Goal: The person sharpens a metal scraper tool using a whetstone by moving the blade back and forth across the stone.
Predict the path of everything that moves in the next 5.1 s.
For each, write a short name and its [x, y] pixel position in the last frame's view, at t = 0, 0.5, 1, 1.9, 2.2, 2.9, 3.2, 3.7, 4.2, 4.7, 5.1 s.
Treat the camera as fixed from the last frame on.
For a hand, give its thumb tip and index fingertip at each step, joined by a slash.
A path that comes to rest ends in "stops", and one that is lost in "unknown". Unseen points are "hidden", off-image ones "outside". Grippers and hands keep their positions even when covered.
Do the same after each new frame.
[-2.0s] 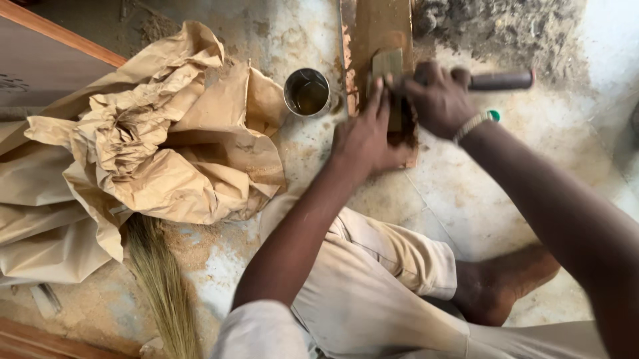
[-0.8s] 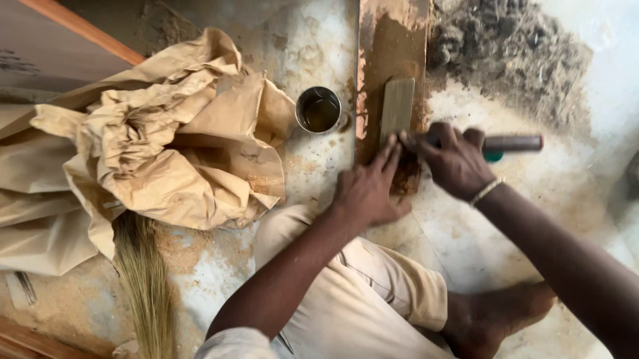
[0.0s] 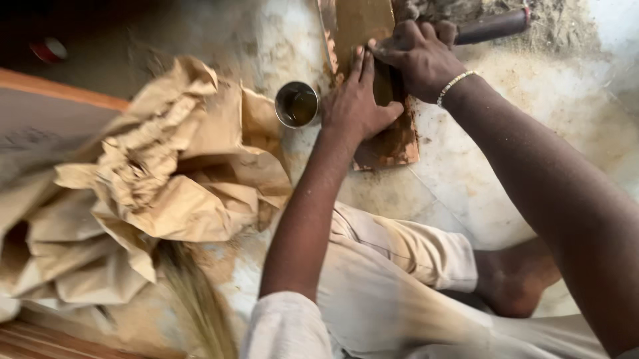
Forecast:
wide metal chisel with dark handle: [451, 35] [439, 25] [450, 65] [451, 86] [438, 136] [461, 101] [458, 69] [461, 80] [436, 55] [462, 45] [464, 73]
left hand: [398, 113]/[366, 48] [386, 112]/[357, 52] [397, 144]/[367, 82] [405, 158]/[374, 104] [401, 190]/[380, 132] [405, 169]/[371, 106] [395, 154]/[368, 87] [401, 153]/[367, 89] [392, 122]/[360, 62] [402, 132]/[376, 69] [404, 154]/[372, 87]
right hand: [399, 64]/[373, 52] [398, 69]/[372, 55] [409, 96]/[381, 85] [417, 105]/[383, 95] [426, 143]/[395, 135] [396, 122]/[392, 111] [391, 94]/[385, 86] [391, 103]/[383, 90] [378, 82]/[372, 69] [396, 77]/[383, 60] [392, 100]/[384, 91]

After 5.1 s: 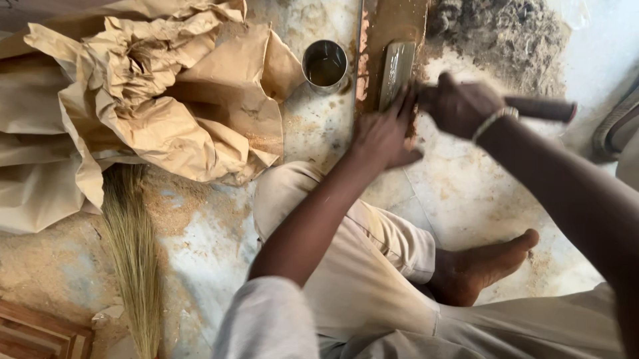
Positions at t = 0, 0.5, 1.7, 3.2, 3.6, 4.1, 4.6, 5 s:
wide metal chisel with dark handle: [494, 104] [488, 71] [490, 114] [501, 84] [491, 116] [494, 76] [490, 74] [495, 107]
left hand: [419, 161]/[407, 92] [416, 131]/[405, 63] [408, 174]/[401, 103] [407, 143]/[407, 76] [400, 169]/[403, 98] [409, 136]/[407, 63] [409, 130]/[404, 54] [406, 161]/[404, 90]
right hand: [423, 109]/[415, 100] [422, 81]/[411, 66] [421, 118]/[406, 108] [430, 95]/[418, 82] [424, 116]/[415, 103] [427, 80]/[421, 74] [419, 76]/[417, 60] [424, 108]/[414, 104]

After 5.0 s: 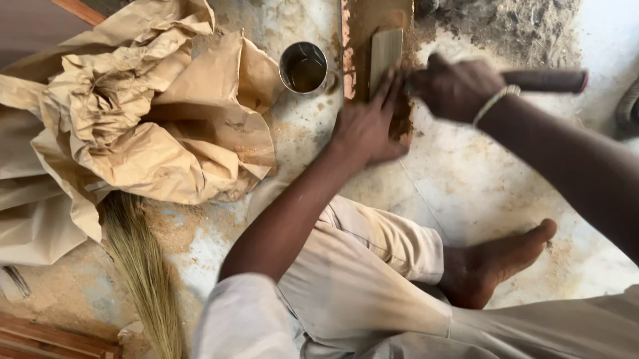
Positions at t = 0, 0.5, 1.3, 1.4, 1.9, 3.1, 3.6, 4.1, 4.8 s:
wide metal chisel with dark handle: [497, 82] [513, 165] [480, 75] [474, 78] [462, 87] [477, 86] stops
left hand: [400, 150]/[391, 70] [416, 201]/[413, 156] [436, 73]/[434, 44] [434, 71]/[432, 37] [424, 69]/[422, 20] [420, 63]/[426, 47] [411, 61]/[419, 55] [413, 65]/[423, 51] [425, 70]/[422, 44]
right hand: [416, 89]/[405, 83] [438, 160]/[420, 151] [471, 41]/[457, 79] [468, 41]/[453, 80] [459, 55]/[442, 86] [473, 62]/[462, 88] [478, 58]/[464, 84] stops

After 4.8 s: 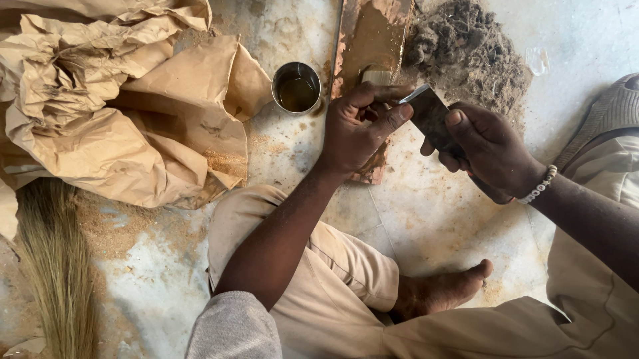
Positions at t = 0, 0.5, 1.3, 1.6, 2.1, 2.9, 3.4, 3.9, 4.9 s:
wide metal chisel with dark handle: [449, 138] [444, 145] [393, 99] [383, 94] [387, 92] [381, 98] [379, 113] [382, 111] [389, 112]
left hand: [408, 114]/[408, 91] [409, 113]/[411, 88] [336, 56]/[342, 43] [356, 67]/[360, 53] [363, 69]/[373, 45] [344, 54]/[348, 46] [352, 60]/[361, 63] [323, 54]/[357, 53] [334, 60]/[375, 67]
right hand: [453, 115]/[435, 133] [452, 111]/[426, 130] [424, 159]/[397, 106] [416, 166]/[416, 111] [414, 167]/[424, 154] [409, 172]/[415, 156] [395, 181]/[399, 168] [404, 171]/[406, 161] [405, 168]/[412, 155]

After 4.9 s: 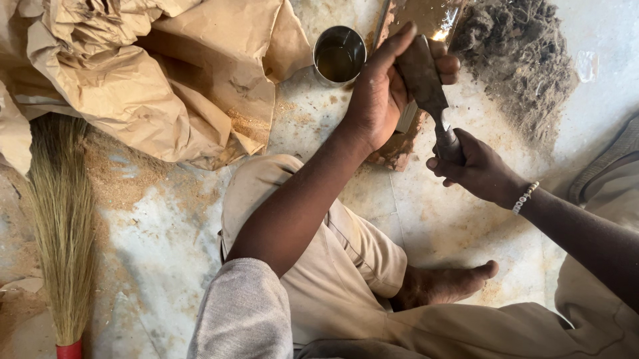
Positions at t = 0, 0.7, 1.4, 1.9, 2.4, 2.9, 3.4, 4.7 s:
wide metal chisel with dark handle: [434, 105] [428, 109] [431, 115] [434, 121] [432, 135] [453, 130] [468, 127] [482, 140]
left hand: [403, 34]/[439, 52] [379, 31]/[425, 57] [402, 50]/[449, 31] [454, 108]/[476, 38] [448, 133]/[491, 69] [451, 121]/[482, 53] [441, 72]/[447, 48] [452, 79]/[450, 56]
right hand: [431, 166]/[439, 154] [426, 168]/[440, 153] [423, 177]/[444, 161] [421, 182]/[432, 164] [432, 167]/[419, 171] [452, 153]/[443, 152] [490, 119]/[454, 121] [506, 106]/[459, 117]

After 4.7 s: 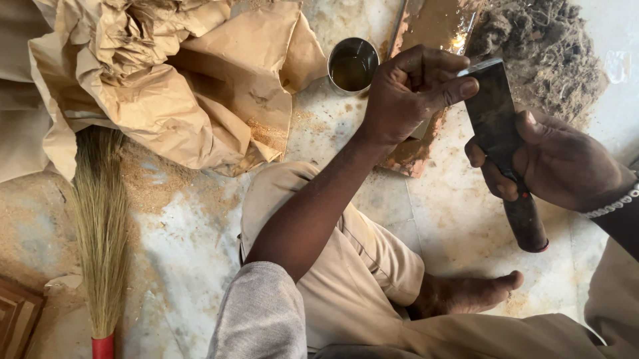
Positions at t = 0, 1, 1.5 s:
left hand: [468, 89]/[465, 66] [474, 111]/[482, 70] [477, 138]/[490, 91]
right hand: [527, 114]/[477, 126] [523, 119]/[476, 130] [506, 127]/[476, 146]

